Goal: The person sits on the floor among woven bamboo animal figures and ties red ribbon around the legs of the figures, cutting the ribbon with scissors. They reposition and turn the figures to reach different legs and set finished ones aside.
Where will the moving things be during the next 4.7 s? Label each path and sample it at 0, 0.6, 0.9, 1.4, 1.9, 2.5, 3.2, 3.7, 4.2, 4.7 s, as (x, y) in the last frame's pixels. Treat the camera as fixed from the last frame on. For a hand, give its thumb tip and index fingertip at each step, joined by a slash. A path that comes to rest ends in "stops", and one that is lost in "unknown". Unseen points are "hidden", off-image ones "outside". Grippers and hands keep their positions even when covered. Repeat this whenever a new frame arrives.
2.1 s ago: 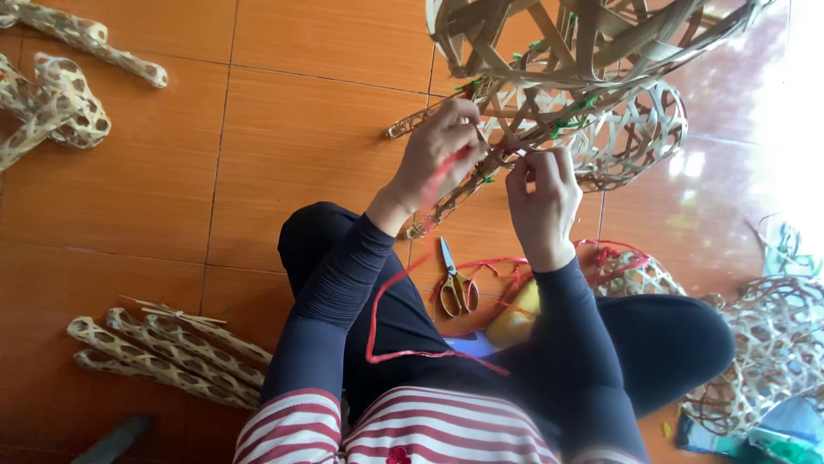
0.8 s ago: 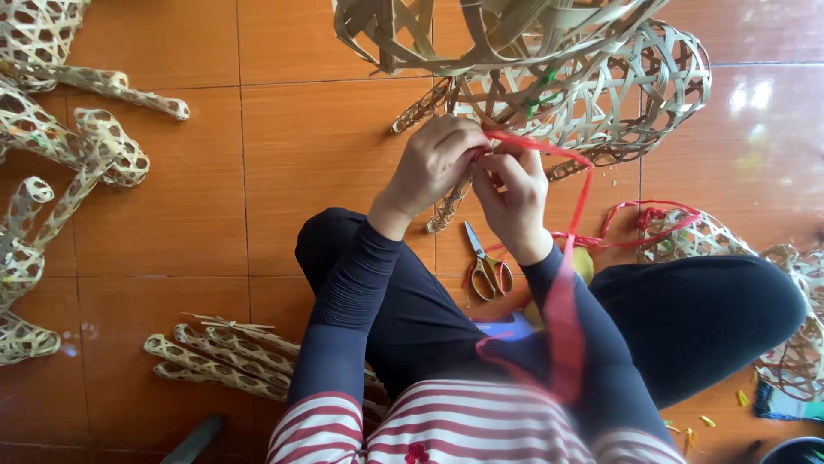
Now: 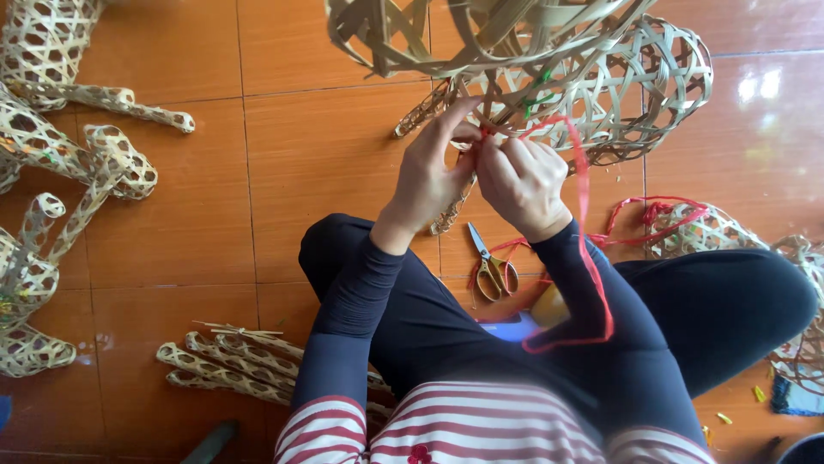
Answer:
large woven bamboo animal with green and red ties: (554, 75) (553, 74) (542, 74) (562, 87) (554, 74) (554, 74) (554, 74) (554, 74) (582, 61) (574, 102)
gold-handled scissors: (489, 264) (489, 264) (489, 264) (489, 264) (486, 252) (494, 250) (517, 183) (521, 252) (507, 262) (507, 262)
long strip of red ribbon: (585, 245) (605, 269) (615, 246) (626, 281) (621, 273) (569, 277) (483, 308) (461, 370) stops
left hand: (474, 148)/(472, 98) (471, 146)/(466, 132) (471, 149)/(470, 145) (479, 143)/(469, 148) (459, 133)/(456, 137) (499, 183)/(489, 177) (474, 159)/(476, 156) (422, 112)/(413, 96) (472, 111)/(475, 100) (478, 132)/(474, 100)
right hand: (485, 147)/(487, 138) (480, 147)/(478, 137) (499, 137)/(494, 127) (480, 187)/(478, 154) (488, 266)/(492, 262) (496, 259)/(495, 240) (529, 209)/(510, 195) (513, 250)/(523, 245) (546, 147)/(541, 131) (559, 140)/(565, 136)

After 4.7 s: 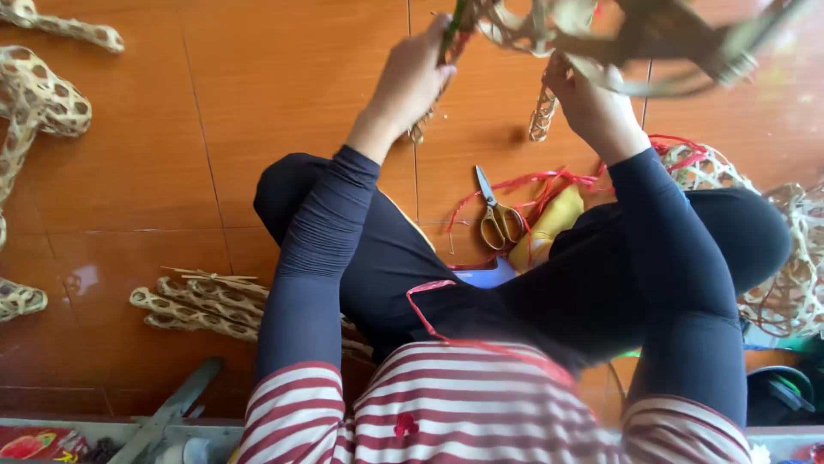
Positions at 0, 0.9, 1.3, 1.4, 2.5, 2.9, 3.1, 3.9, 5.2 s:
large woven bamboo animal with green and red ties: (566, 26) (555, 65) outside outside hidden hidden hidden hidden hidden
long-necked woven bamboo animal: (727, 180) (727, 180) hidden hidden hidden hidden hidden (797, 263) (503, 7)
woven bamboo animal body with legs: hidden hidden hidden hidden hidden hidden hidden outside (561, 10)
left hand: (456, 67)/(450, 26) (437, 61)/(431, 39) (423, 76)/(415, 44) (429, 80)/(413, 52) outside (159, 22)/(173, 16) (345, 34)/(358, 11) (364, 60)/(365, 45) (403, 84)/(401, 37)
right hand: (547, 77)/(555, 71) (588, 62)/(590, 40) (552, 79)/(565, 44) (530, 81)/(548, 36) (620, 87)/(623, 90) (584, 115)/(582, 101) (664, 75)/(679, 45) (789, 248)/(743, 232) (485, 199)/(492, 202)

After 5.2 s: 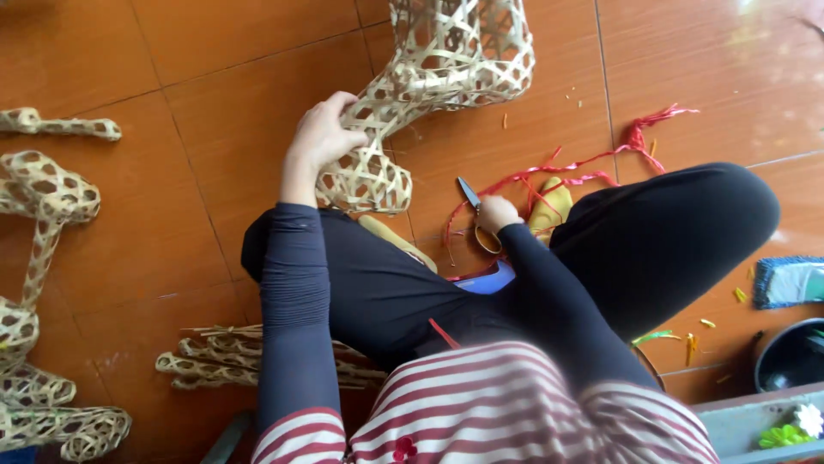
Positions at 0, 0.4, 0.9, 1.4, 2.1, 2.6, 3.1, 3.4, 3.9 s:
gold-handled scissors: (480, 213) (476, 188) (498, 131) (492, 120) (491, 115) (494, 115) (488, 120) stops
woven bamboo animal body with legs: (496, 45) (495, 32) (495, 24) (500, 17) (503, 14) (503, 21) (505, 24) (511, 23) (517, 24)
left hand: (367, 142)/(357, 100) (350, 140)/(345, 100) (330, 148)/(338, 112) (327, 158)/(343, 120) (327, 159)/(344, 119) (328, 158)/(346, 122) (334, 158)/(350, 122) stops
right hand: (478, 215)/(485, 215) (469, 187)/(480, 190) (515, 103)/(476, 125) (506, 97)/(470, 123) (509, 87)/(473, 115) (489, 99)/(479, 119) (488, 99)/(474, 118) (489, 99)/(475, 122) (479, 108)/(476, 126)

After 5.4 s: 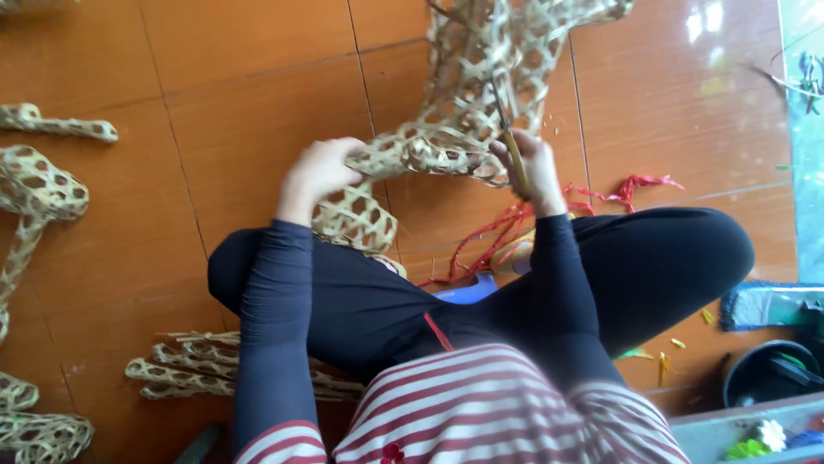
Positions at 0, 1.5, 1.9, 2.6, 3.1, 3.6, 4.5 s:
gold-handled scissors: (510, 142) (559, 153) stops
long-necked woven bamboo animal: (457, 110) (454, 107) (432, 84) (475, 95) (457, 115) (480, 151) (398, 80)
woven bamboo animal body with legs: (530, 64) (524, 76) (643, 59) (698, 41) (808, 110) stops
left hand: (360, 178)/(365, 147) (348, 165)/(351, 138) (324, 162)/(324, 125) (339, 175)/(352, 156) (354, 177)/(358, 167) (375, 190)/(379, 187) (341, 127)/(339, 126)
right hand: (506, 133)/(509, 132) (498, 137)/(513, 131) (649, 97)/(711, 67) (720, 91)/(757, 70) (621, 83)/(636, 50) (534, 114)/(519, 78) (422, 240)/(408, 155)

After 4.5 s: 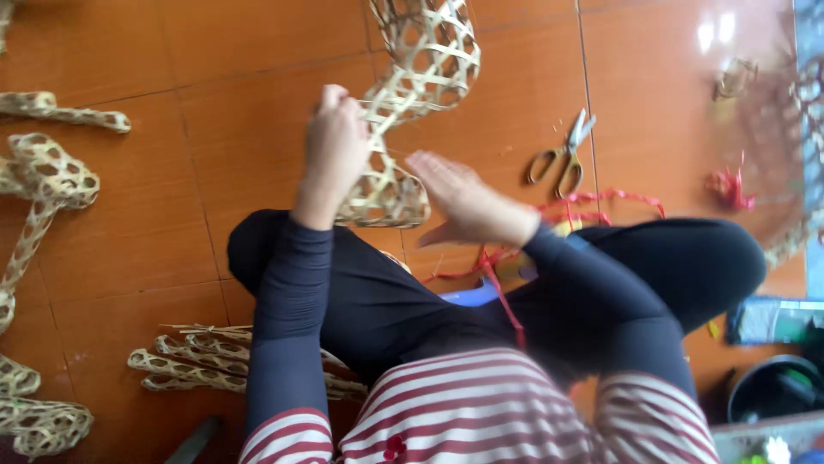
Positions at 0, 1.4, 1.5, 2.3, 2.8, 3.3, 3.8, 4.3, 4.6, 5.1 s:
long-necked woven bamboo animal: (418, 77) (402, 18) (412, 8) (383, 44) (394, 64) (405, 70) (394, 92) (336, 78) (370, 91) (396, 98)
left hand: (359, 118)/(357, 116) (386, 78)/(346, 16) (386, 80)/(341, 14) (380, 77)/(361, 42) (377, 84)/(360, 65) (367, 87)/(347, 49) (370, 84)/(367, 65) (327, 98)/(332, 65) (302, 124)/(321, 87) (275, 119)/(298, 79)
right hand: (428, 235)/(422, 151) (455, 116)/(453, 34) (479, 132)/(483, 26) (448, 77)/outside (398, 182)/(418, 116) (401, 167)/(404, 152) (376, 175)/(381, 165) (399, 198)/(378, 177) (556, 117)/(603, 78) (589, 133)/(655, 59)

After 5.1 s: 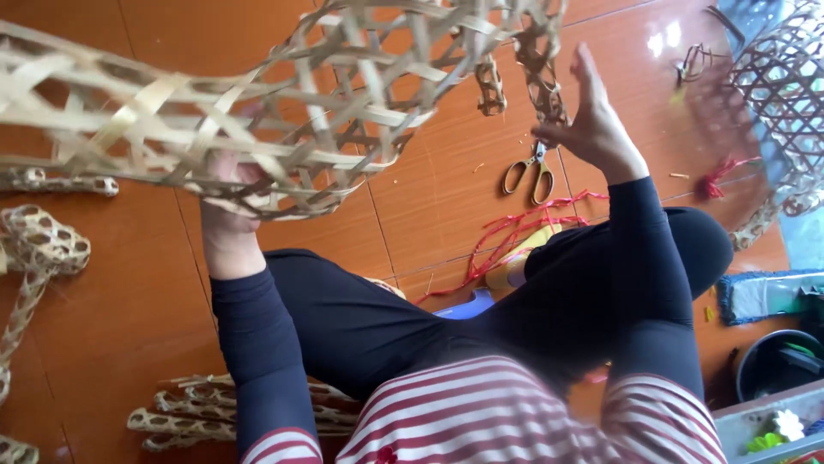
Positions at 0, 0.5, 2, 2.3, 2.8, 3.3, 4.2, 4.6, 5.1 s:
long-necked woven bamboo animal: (341, 116) (436, 55) (475, 34) (435, 96) (431, 94) (436, 96) (412, 98) stops
bunch of woven bamboo tubes: (206, 412) (206, 412) (206, 412) (206, 412) (245, 366) (265, 277) (197, 268) stops
woven bamboo tube with loose strip ends: hidden hidden hidden hidden hidden hidden (463, 172) (557, 157) (498, 144)
left hand: (226, 150)/(247, 112) (403, 138)/(364, 96) (233, 218)/(209, 208) (259, 379)/(233, 397) (311, 372)/(265, 403) (304, 327)/(282, 327) (411, 155)/(414, 147) (371, 107)/(376, 64) (420, 126)/(419, 108)
right hand: (539, 125)/(581, 47) (468, 109)/(461, 106) (519, 93)/(521, 109) (510, 133)/(519, 128) (513, 134)/(527, 106) (523, 127)/(525, 105) (426, 167)/(412, 118) (493, 154)/(492, 110) (463, 150)/(460, 128)

